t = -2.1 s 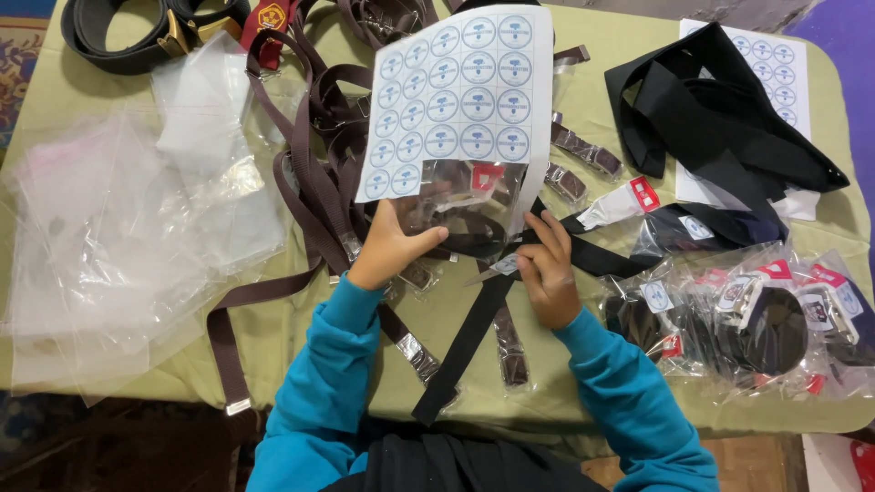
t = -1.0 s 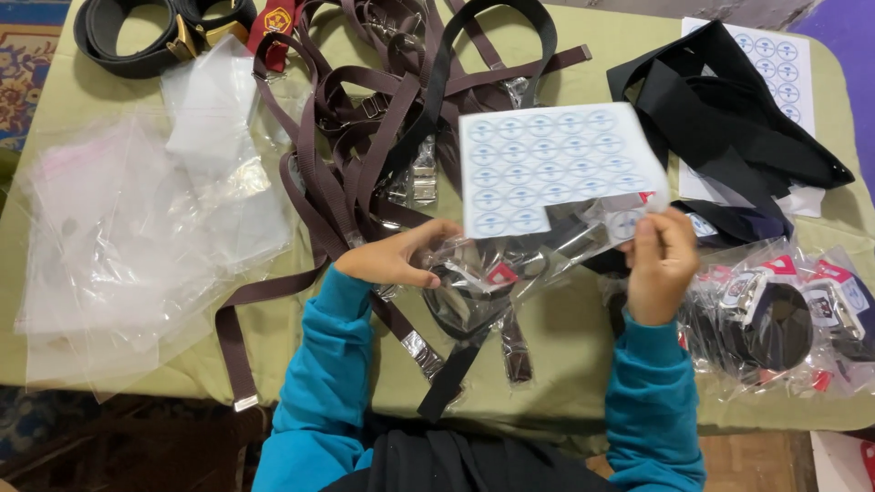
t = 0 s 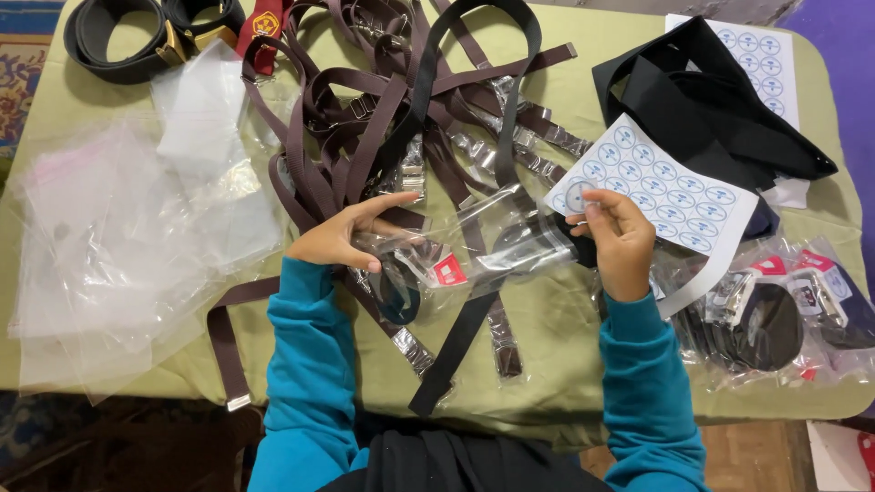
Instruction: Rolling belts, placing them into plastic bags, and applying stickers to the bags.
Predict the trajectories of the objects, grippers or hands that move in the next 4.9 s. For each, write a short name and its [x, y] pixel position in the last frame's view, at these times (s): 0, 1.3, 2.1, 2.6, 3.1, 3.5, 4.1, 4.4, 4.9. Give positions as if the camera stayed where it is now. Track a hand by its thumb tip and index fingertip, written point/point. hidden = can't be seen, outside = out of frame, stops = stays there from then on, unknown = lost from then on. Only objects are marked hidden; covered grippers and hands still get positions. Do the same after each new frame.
clear plastic bag with rolled black belt: [437, 262] [449, 241] [479, 254] [496, 252] [499, 257] [494, 259] [483, 239] [471, 200] [491, 235]
single white sticker with blue logo: [580, 197] [531, 249] [514, 264] [515, 243] [488, 225] [473, 229] [448, 211] [422, 195] [449, 218]
left hand: [386, 278]/[420, 191] [414, 198]/[426, 183] [450, 252]/[465, 206] [465, 244]/[479, 214] [469, 246]/[481, 216] [477, 254]/[484, 221] [450, 215]/[460, 200] [427, 194]/[447, 176] [453, 224]/[466, 193]
right hand: [593, 204]/[588, 196] [551, 260]/[539, 240] [546, 279]/[520, 258] [531, 248]/[527, 230] [521, 259]/[506, 227] [504, 274]/[489, 238] [570, 231]/[551, 226] [612, 242]/[609, 201] [522, 254]/[517, 245]

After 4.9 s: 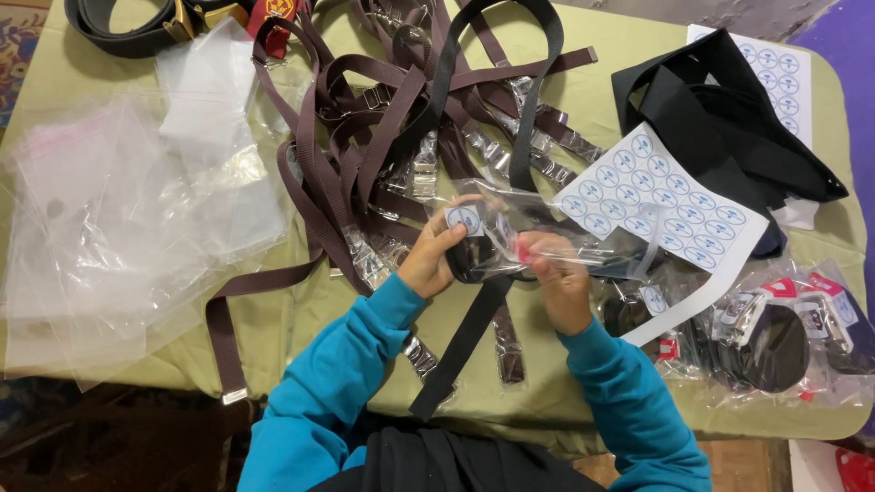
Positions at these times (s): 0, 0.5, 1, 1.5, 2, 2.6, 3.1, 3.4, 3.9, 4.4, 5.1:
clear plastic bag with rolled black belt: [506, 241] [515, 249] [500, 264] [505, 260] [504, 257] [504, 252] [506, 251] [498, 254] [501, 247] [510, 252] [517, 266]
single white sticker with blue logo: [463, 220] [482, 255] [468, 297] [481, 292] [479, 287] [480, 284] [481, 286] [470, 284] [479, 277] [486, 279] [502, 293]
left hand: [468, 227]/[481, 196] [469, 238]/[479, 184] [484, 248]/[468, 236] [496, 250]/[488, 210] [484, 237]/[481, 212] [474, 218]/[475, 219] [463, 222]/[471, 225] [437, 220]/[461, 222] [459, 223]/[459, 218] [467, 232]/[468, 229] [449, 215]/[489, 243]
right hand: [536, 262]/[531, 252] [575, 238]/[566, 239] [548, 253]/[562, 214] [535, 264]/[557, 215] [545, 248]/[541, 253] [557, 235]/[546, 225] [570, 239]/[555, 230] [553, 248]/[542, 225] [554, 245]/[550, 230] [567, 256]/[557, 242] [587, 247]/[573, 240]

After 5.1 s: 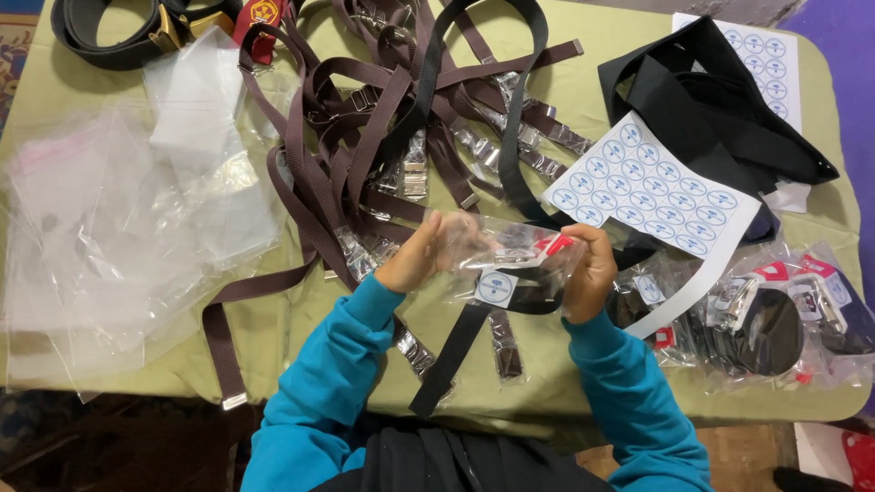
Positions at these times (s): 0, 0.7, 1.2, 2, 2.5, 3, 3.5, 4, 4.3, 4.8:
white sheet of blue round stickers with cut edge: [655, 191] [655, 191] [655, 191] [655, 191] [655, 191] [655, 191] [655, 191] [630, 186] [582, 168] [613, 182]
clear plastic bag with rolled black belt: [509, 260] [493, 229] [498, 230] [713, 294] [777, 371] [701, 328] [732, 382] [724, 363] [667, 333] [653, 324]
single white sticker with blue logo: [495, 287] [479, 245] [479, 245] [702, 280] [762, 357] [677, 308] [699, 374] [697, 352] [655, 314] [643, 311]
left hand: [438, 211]/[480, 238] [469, 234]/[451, 177] [472, 239]/[468, 194] [452, 221]/[464, 209] [438, 214]/[453, 210] [429, 205]/[446, 202] [491, 271]/[505, 258] [581, 328]/[610, 314] [554, 292]/[564, 219] [484, 258]/[493, 250]
right hand: [578, 238]/[564, 232] [532, 248]/[564, 200] [533, 251]/[569, 197] [757, 325]/[792, 296] [833, 418]/[869, 401] [735, 348]/[770, 335] [781, 407]/[789, 380] [788, 391]/[789, 382] [700, 370]/[711, 374] [682, 350]/[679, 376]

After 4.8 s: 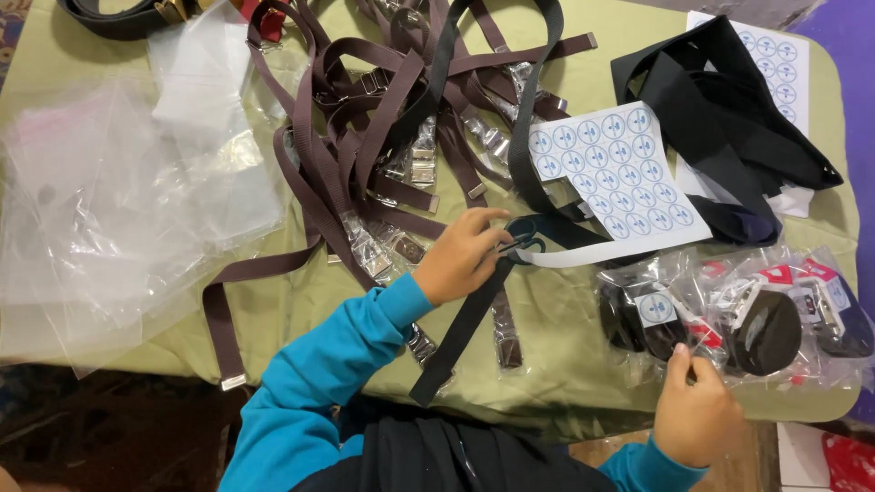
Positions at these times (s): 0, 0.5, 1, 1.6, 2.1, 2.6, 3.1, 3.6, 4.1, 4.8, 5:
clear plastic bag with rolled black belt: [670, 321] [711, 338] stops
black webbing belt with red-tagged buckle: [554, 19] [554, 19] [554, 19] outside [545, 136] [536, 109] [527, 106] [527, 99] [509, 202] [472, 124] [554, 181]
left hand: [496, 250]/[506, 242] [488, 250]/[492, 244] [480, 236]/[492, 235] [384, 158]/[365, 117] [538, 166]/[549, 149] [516, 187]/[501, 160] [554, 205]/[551, 140] [482, 132]/[421, 66] [499, 227]/[496, 185] [513, 170]/[497, 183] [502, 176]/[486, 165]
right hand: [686, 349]/[681, 374] [690, 347]/[687, 383] [547, 274]/[557, 245] [594, 228]/[597, 180] [531, 185]/[540, 172] [540, 176]/[555, 173] [543, 161]/[553, 117] [573, 167]/[560, 135] [543, 220]/[540, 188] [538, 166]/[527, 144] [658, 145]/[632, 143]

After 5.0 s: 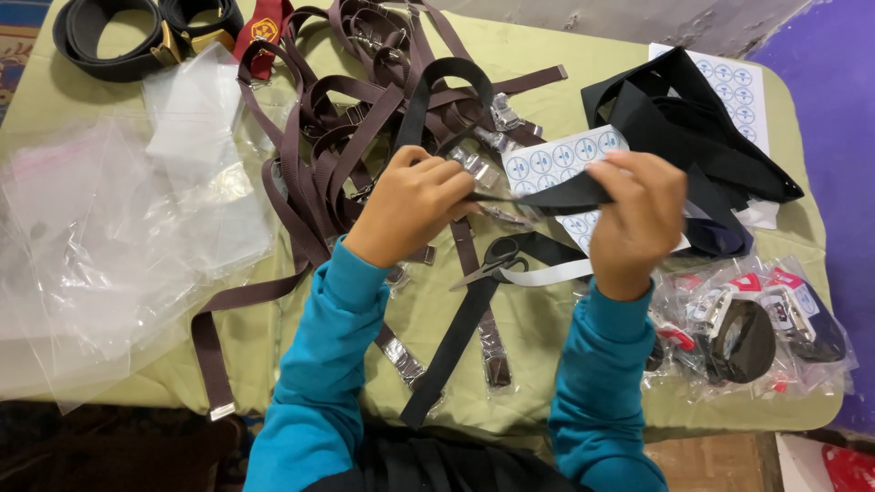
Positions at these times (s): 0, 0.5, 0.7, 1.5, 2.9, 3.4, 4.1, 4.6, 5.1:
black webbing belt with red-tagged buckle: [526, 202] [521, 150] [538, 202] [544, 194] [462, 206] [438, 214] [411, 195] [436, 162] [434, 171]
left hand: [476, 200]/[461, 190] [479, 184]/[473, 191] [501, 200]/[496, 210] [323, 133]/[321, 109] [470, 186]/[494, 156] [425, 160]/[447, 134] [380, 135]/[373, 86] [471, 183]/[443, 109] [454, 183]/[441, 114]
right hand: [613, 167]/[589, 166] [537, 207]/[555, 165] [532, 217]/[560, 158] [852, 297]/outside [527, 282]/[522, 249] [482, 262]/[453, 250] [474, 262]/[458, 258] [453, 247]/[457, 245] [450, 265]/[480, 253]

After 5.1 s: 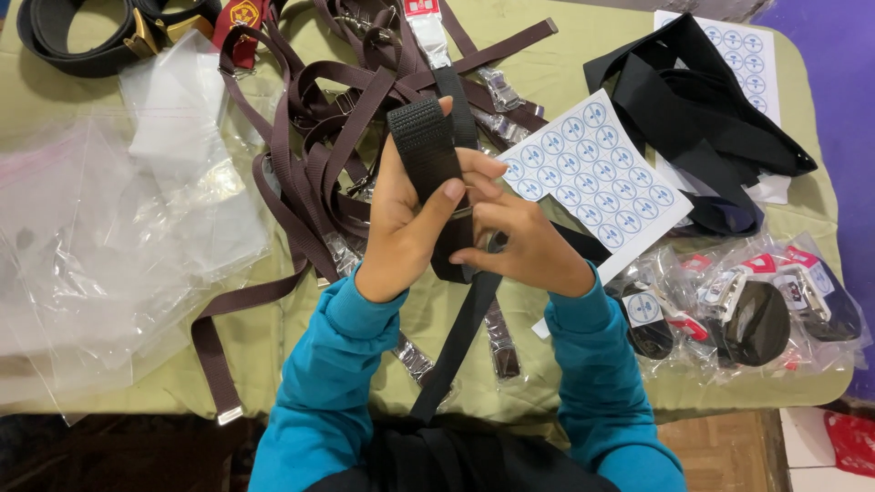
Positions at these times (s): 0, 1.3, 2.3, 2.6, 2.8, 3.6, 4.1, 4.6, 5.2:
black webbing belt with red-tagged buckle: [432, 164] [471, 222] [481, 208] [488, 222] [478, 236] [454, 213] [468, 237] [456, 211] [464, 227]
left hand: [456, 180]/[438, 102] [420, 140]/[468, 107] [453, 152]/[489, 143] [434, 146]/[482, 136] [458, 160]/[501, 147] [437, 151]/[466, 127] [415, 145]/[450, 120] [500, 268]/[534, 159] [471, 163]/[487, 175]
right hand: [453, 261]/[484, 246] [506, 259]/[492, 242] [522, 204]/[495, 196] [528, 259]/[515, 251] [544, 245]/[512, 246] [504, 205]/[472, 195] [509, 246]/[496, 254] [475, 239]/[480, 193] [500, 228]/[486, 195]

